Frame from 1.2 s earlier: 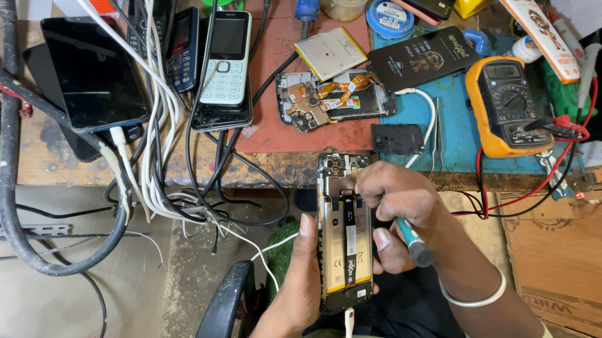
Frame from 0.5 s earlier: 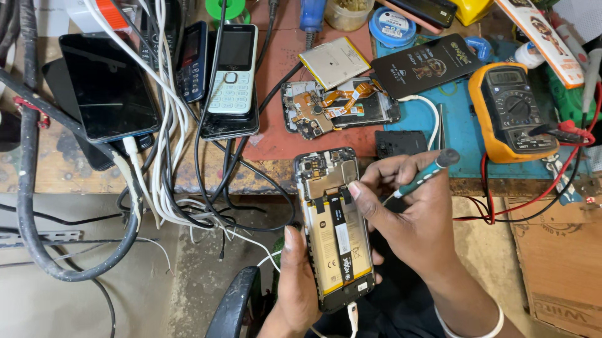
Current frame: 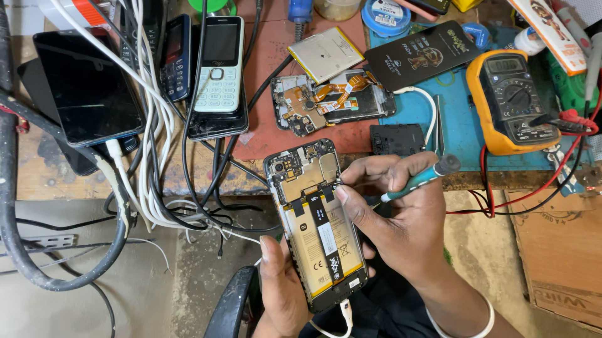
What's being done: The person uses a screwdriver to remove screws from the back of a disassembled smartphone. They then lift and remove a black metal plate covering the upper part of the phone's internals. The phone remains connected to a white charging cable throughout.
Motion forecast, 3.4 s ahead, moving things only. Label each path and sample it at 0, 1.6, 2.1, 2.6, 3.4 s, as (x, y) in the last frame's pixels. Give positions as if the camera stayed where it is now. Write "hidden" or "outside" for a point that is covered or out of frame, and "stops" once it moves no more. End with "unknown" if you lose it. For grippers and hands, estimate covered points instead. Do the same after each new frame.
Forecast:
opened smartphone with exposed battery: (316, 225) hidden hidden (332, 231) (326, 230)
teal precision screwdriver: (414, 183) hidden hidden (418, 176) (399, 173)
white charging cable: (258, 261) hidden hidden (268, 233) (273, 237)

